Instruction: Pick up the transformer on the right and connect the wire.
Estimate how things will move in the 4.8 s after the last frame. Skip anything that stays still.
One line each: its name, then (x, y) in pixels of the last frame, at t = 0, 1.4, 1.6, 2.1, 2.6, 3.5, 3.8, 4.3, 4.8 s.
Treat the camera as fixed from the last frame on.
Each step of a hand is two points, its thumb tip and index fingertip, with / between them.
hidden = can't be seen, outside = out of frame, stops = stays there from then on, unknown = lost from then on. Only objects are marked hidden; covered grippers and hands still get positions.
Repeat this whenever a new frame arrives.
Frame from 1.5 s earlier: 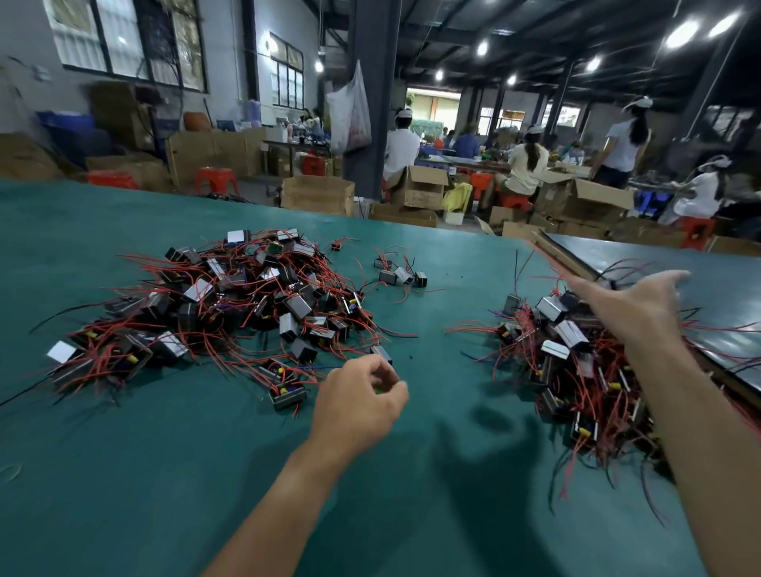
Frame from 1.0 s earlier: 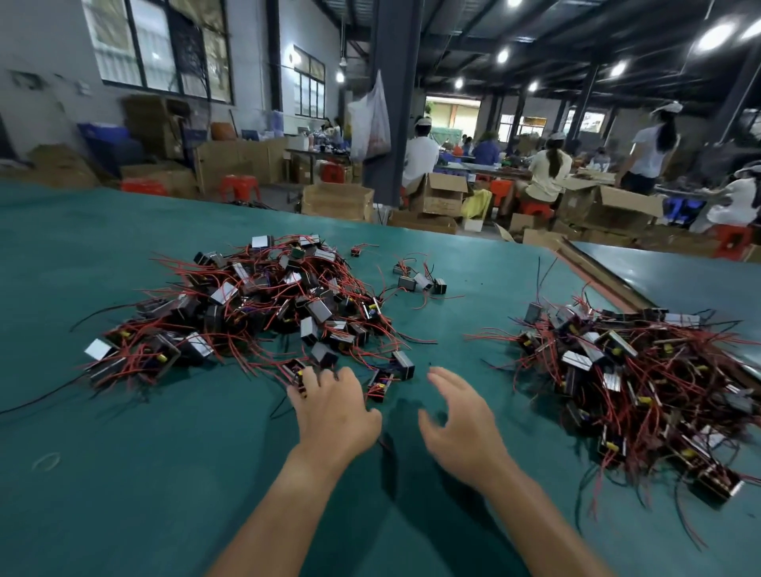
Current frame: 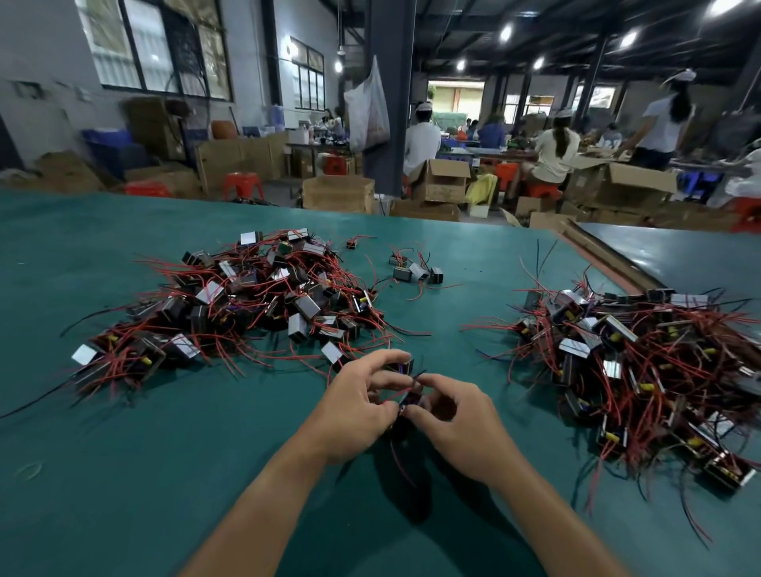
small black transformer with red and black wires: hidden (390, 423) (396, 427) (381, 438) (362, 455) (373, 461) (373, 461) (373, 461) (377, 471)
small black transformer with red and black wires: (411, 402) (505, 379) (480, 391) (458, 418) (464, 428) (475, 448) stops
small silver-cased transformer with wires: (334, 355) (334, 355) (334, 355) (334, 355) (334, 355) (293, 366) stops
left hand: (386, 404)/(410, 360) (388, 424)/(395, 396) (378, 409)/(395, 390) (353, 397)/(367, 376) (377, 389)/(386, 379) (364, 366)/(345, 344) (381, 375)/(381, 362) (427, 361)/(418, 337) (404, 427)/(415, 417)
right hand: (406, 409)/(406, 397) (476, 356)/(477, 372) (445, 382)/(460, 390) (474, 405)/(455, 398) (464, 437)/(429, 410) (483, 368)/(469, 384) (488, 368)/(479, 376) (482, 379)/(465, 387) (508, 454)/(472, 450)

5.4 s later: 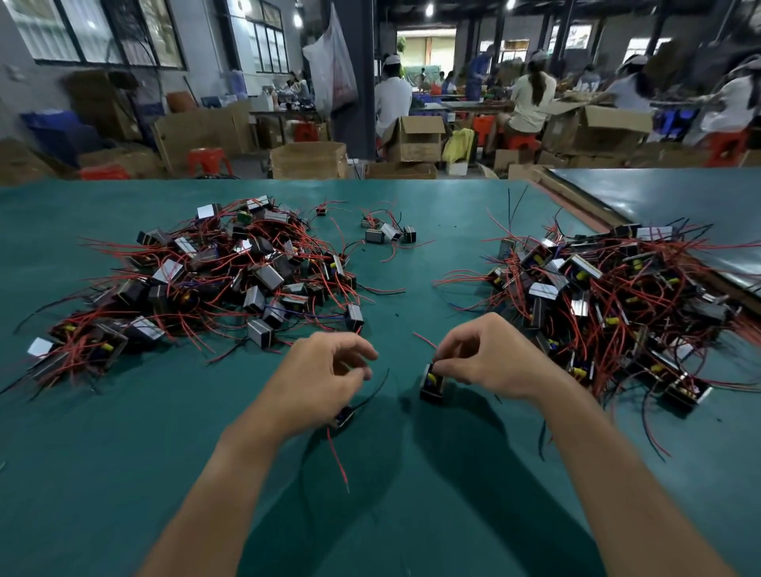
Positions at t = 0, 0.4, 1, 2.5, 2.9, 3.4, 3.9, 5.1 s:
small black transformer with red and black wires: (342, 418) (340, 423) (358, 425) (344, 428) (347, 421) (345, 425) (338, 422) (331, 430)
small black transformer with red and black wires: (433, 383) (432, 388) (414, 385) (420, 390) (413, 387) (417, 391) (413, 390) (402, 392)
left hand: (364, 374)/(378, 363) (358, 376)/(370, 346) (376, 379)/(390, 363) (373, 365)/(396, 360) (371, 357)/(396, 358) (376, 368)/(397, 371) (369, 372)/(391, 377) (364, 357)/(381, 367)
right hand: (429, 367)/(439, 370) (430, 374)/(429, 376) (418, 363)/(424, 371) (404, 371)/(408, 377) (404, 370)/(408, 379) (398, 365)/(403, 370) (405, 362)/(404, 377) (395, 375)/(397, 375)

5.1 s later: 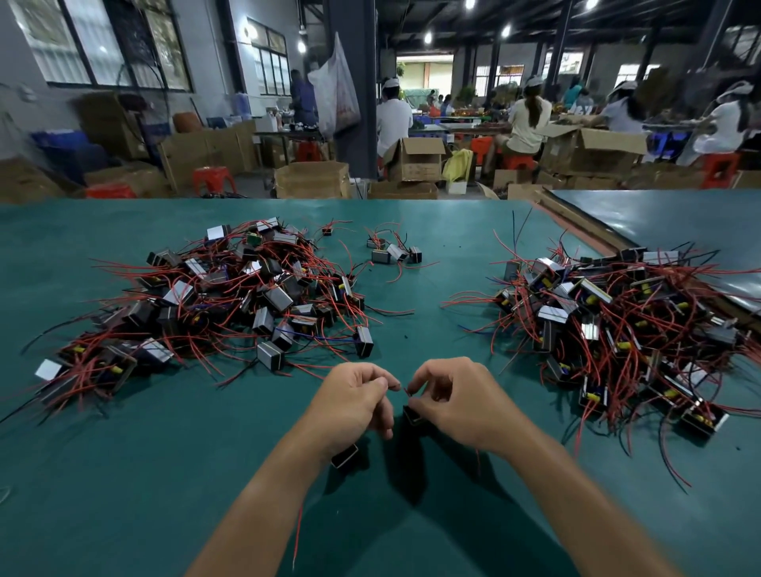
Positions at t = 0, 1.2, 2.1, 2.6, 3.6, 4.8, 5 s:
small black transformer with red and black wires: (344, 456) (344, 468) (342, 470) (341, 471) (337, 480) (336, 473) (333, 473)
small black transformer with red and black wires: (415, 416) (430, 435) (425, 445) (415, 425) (412, 424) (417, 427) (414, 434)
left hand: (378, 380)/(395, 392) (401, 408)/(406, 420) (395, 412)/(400, 424) (394, 394)/(402, 401) (412, 419)/(420, 426) (407, 402)/(408, 403) (407, 408)/(413, 408)
right hand: (409, 400)/(412, 399) (415, 412)/(421, 420) (420, 414)/(424, 422) (417, 398)/(415, 404) (409, 404)/(409, 407) (411, 388)/(404, 387) (412, 391)/(408, 397)

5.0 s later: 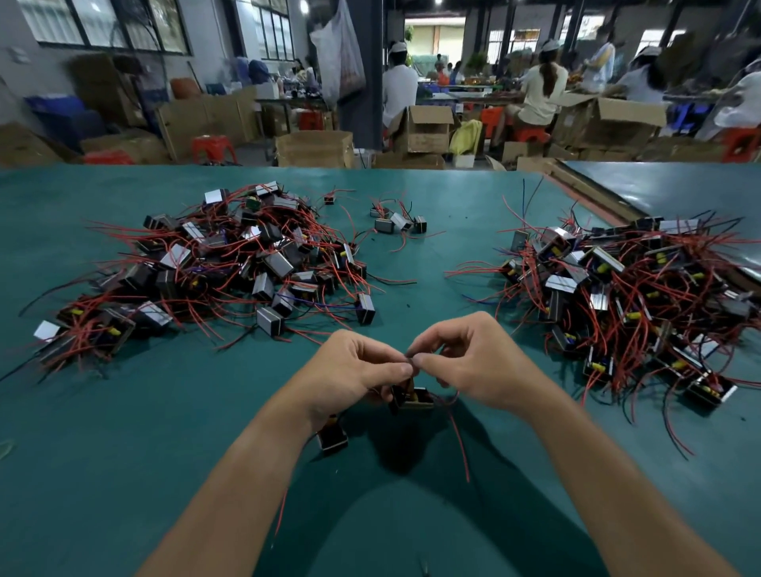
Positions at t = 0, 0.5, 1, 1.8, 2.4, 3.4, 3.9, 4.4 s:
small black transformer with red and black wires: (414, 399) (418, 399) (413, 403) (412, 406) (413, 404) (420, 407) (424, 405) (428, 419)
left hand: (407, 373)/(413, 373) (407, 369)/(398, 372) (407, 382)/(405, 375) (405, 381)/(401, 383) (410, 379)/(411, 379) (412, 379)/(415, 381) (420, 380)/(424, 385) (416, 392)/(419, 392)
right hand: (413, 357)/(408, 362) (415, 359)/(420, 369) (407, 362)/(407, 369) (405, 366)/(398, 370) (419, 369)/(421, 382) (413, 367)/(419, 375) (428, 382)/(429, 387) (412, 379)/(421, 383)

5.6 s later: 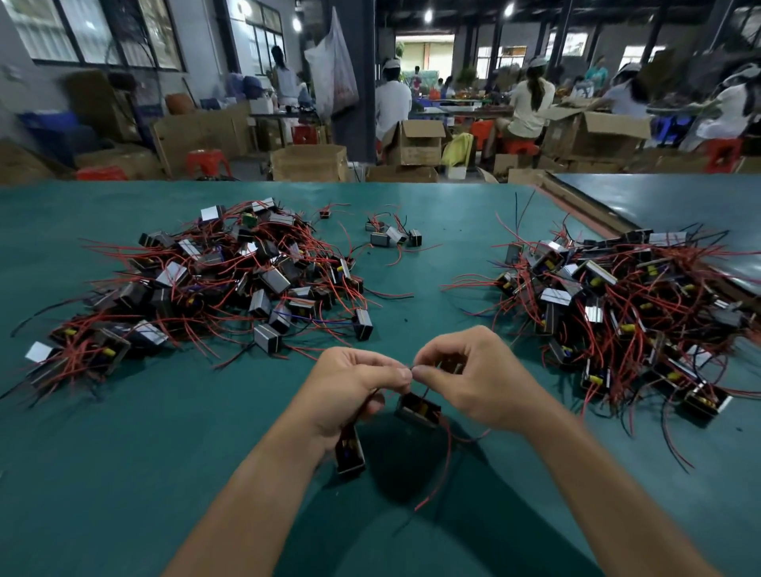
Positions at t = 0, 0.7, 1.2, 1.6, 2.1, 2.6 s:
small black transformer with red and black wires: (348, 452) (351, 456) (349, 459) (370, 433) (384, 424) (382, 425)
small black transformer with red and black wires: (419, 409) (409, 407) (417, 407) (416, 377) (436, 380) (436, 382)
left hand: (410, 379)/(411, 380) (408, 377)/(409, 388) (393, 370)/(399, 382) (370, 356)/(386, 343) (412, 459)/(440, 431) (414, 395)/(410, 408)
right hand: (410, 369)/(415, 380) (418, 382)/(419, 395) (422, 376)/(431, 389) (439, 364)/(447, 375) (448, 351)/(457, 367) (437, 355)/(449, 370)

